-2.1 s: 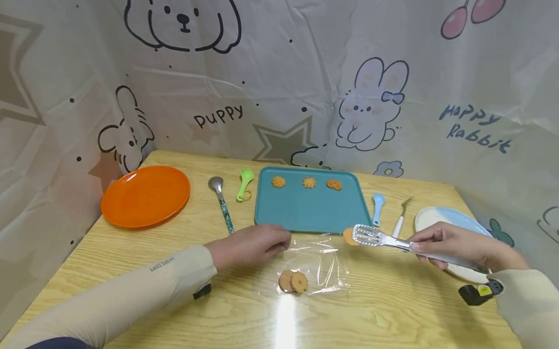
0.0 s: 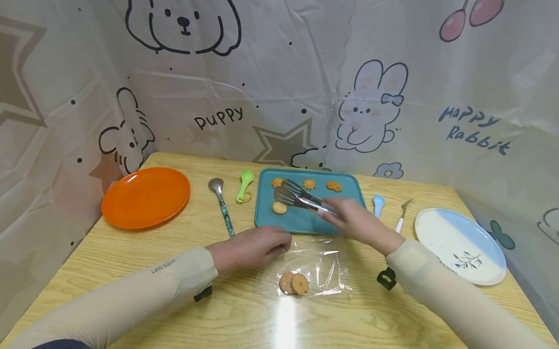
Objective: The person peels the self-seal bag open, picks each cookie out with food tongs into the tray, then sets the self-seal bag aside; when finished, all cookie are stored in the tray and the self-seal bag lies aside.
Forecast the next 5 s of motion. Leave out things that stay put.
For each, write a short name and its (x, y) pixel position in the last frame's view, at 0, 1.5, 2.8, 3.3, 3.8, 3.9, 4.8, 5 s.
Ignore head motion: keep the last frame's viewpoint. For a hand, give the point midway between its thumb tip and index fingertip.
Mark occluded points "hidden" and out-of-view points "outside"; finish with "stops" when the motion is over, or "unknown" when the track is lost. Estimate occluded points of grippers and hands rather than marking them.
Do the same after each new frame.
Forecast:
metal food tongs: (320, 206) (366, 273) (383, 263) (390, 228) (357, 212) (354, 211) (351, 219) (358, 215)
golden ring-shaped cookie: (300, 284) (300, 284) (326, 262) (341, 213) (319, 201) (317, 200) (312, 207) (313, 207)
right hand: (317, 209) (371, 276) (387, 266) (388, 232) (356, 217) (354, 215) (350, 221) (357, 215)

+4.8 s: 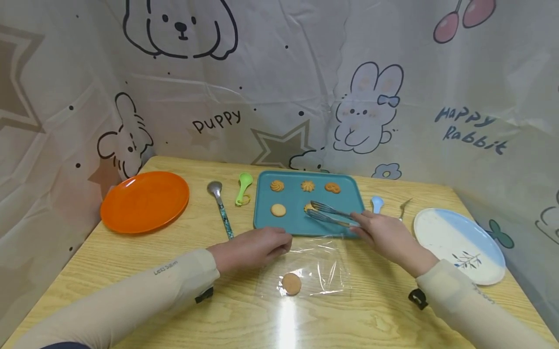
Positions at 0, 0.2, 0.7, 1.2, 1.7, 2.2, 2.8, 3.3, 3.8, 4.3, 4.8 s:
metal food tongs: (349, 220) (356, 216) (392, 239) (399, 264) (373, 269) (349, 274) (346, 276) (381, 270) (402, 238) (386, 218) (378, 222)
brown round cookie: (292, 284) (292, 284) (292, 284) (292, 284) (292, 284) (292, 284) (292, 281) (323, 264) (352, 219) (346, 200) (340, 208)
right hand: (348, 222) (355, 216) (388, 240) (399, 266) (376, 272) (353, 276) (351, 279) (380, 270) (401, 242) (382, 219) (376, 225)

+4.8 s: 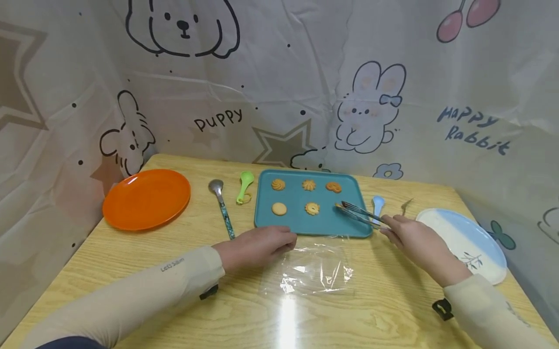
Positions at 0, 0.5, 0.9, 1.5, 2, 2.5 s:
metal food tongs: (379, 222) (388, 225) (409, 248) (425, 277) (430, 282) (422, 283)
left hand: (289, 248) (288, 247) (288, 246) (288, 247) (290, 247) (293, 232)
right hand: (377, 225) (385, 226) (408, 247) (422, 276) (416, 260) (347, 229)

